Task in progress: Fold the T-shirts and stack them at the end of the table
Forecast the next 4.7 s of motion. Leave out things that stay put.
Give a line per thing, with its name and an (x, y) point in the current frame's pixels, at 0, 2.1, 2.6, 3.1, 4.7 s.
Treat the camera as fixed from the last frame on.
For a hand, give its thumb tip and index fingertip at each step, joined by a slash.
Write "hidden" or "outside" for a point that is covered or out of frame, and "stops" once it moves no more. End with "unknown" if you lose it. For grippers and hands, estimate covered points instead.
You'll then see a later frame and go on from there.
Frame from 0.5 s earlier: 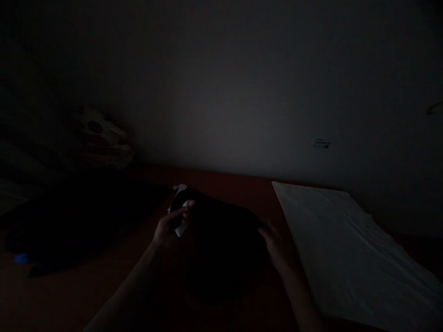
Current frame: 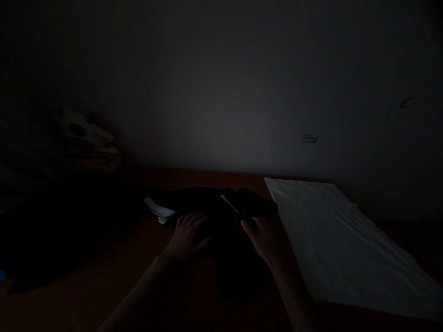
black T-shirt with white trim and red print: (221, 226) (207, 248) (207, 242) (199, 257) (215, 259)
left hand: (208, 236)/(209, 218) (193, 218)/(198, 208) (160, 187)/(158, 183) (190, 218)/(188, 209) (123, 252)/(128, 257)
right hand: (244, 221)/(248, 218) (259, 213)/(262, 208) (276, 207)/(271, 205) (246, 242)/(255, 221) (300, 275)/(286, 267)

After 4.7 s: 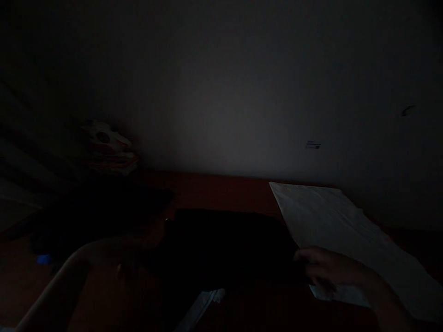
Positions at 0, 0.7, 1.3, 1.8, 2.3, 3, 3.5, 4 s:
black T-shirt with white trim and red print: (225, 254) (221, 231) (218, 233) (222, 235) (225, 223) (228, 229) (226, 236) (224, 243)
left hand: (144, 244)/(147, 249) (192, 248)/(195, 235) (179, 277)/(193, 270) (163, 244)/(166, 242) (180, 208)/(183, 203) (162, 256)/(177, 241) (163, 263)/(171, 247) (186, 223)/(190, 222)
right hand: (304, 270)/(291, 264) (252, 249)/(255, 234) (248, 256)/(243, 254) (262, 268)/(263, 258) (228, 238)/(234, 232) (288, 264)/(278, 254) (294, 265)/(285, 245) (268, 235)/(273, 238)

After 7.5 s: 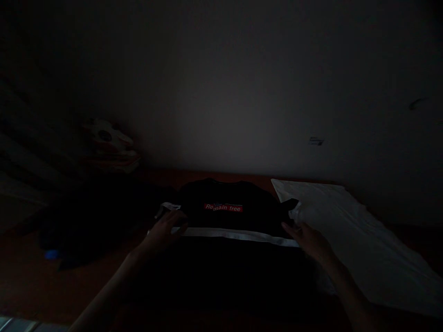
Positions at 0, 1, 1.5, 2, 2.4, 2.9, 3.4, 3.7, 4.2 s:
black T-shirt with white trim and red print: (223, 242) (224, 245) (222, 246) (221, 246) (220, 246) (217, 246) (215, 246) stops
left hand: (183, 224)/(186, 220) (172, 236)/(177, 235) (241, 215)/(240, 213) (224, 205)/(228, 202) (222, 203)/(228, 201) (228, 205)/(230, 203) (240, 216)/(244, 203) (233, 205)/(239, 199) (243, 190)/(239, 195)
right hand: (283, 228)/(290, 234) (298, 261)/(298, 266) (282, 219)/(288, 226) (294, 210)/(299, 213) (284, 215)/(290, 221) (258, 231)/(248, 226) (262, 233)/(259, 221) (273, 232)/(269, 228) (268, 239)/(260, 222)

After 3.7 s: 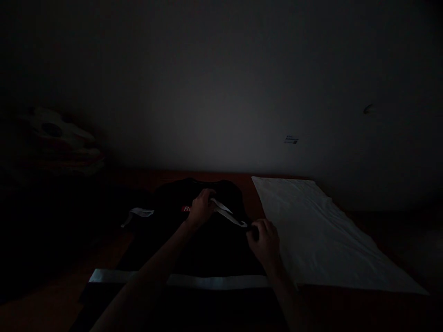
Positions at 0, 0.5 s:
left hand: (213, 206)/(219, 199) (224, 189)/(220, 195)
right hand: (252, 231)/(248, 227) (248, 238)/(240, 221)

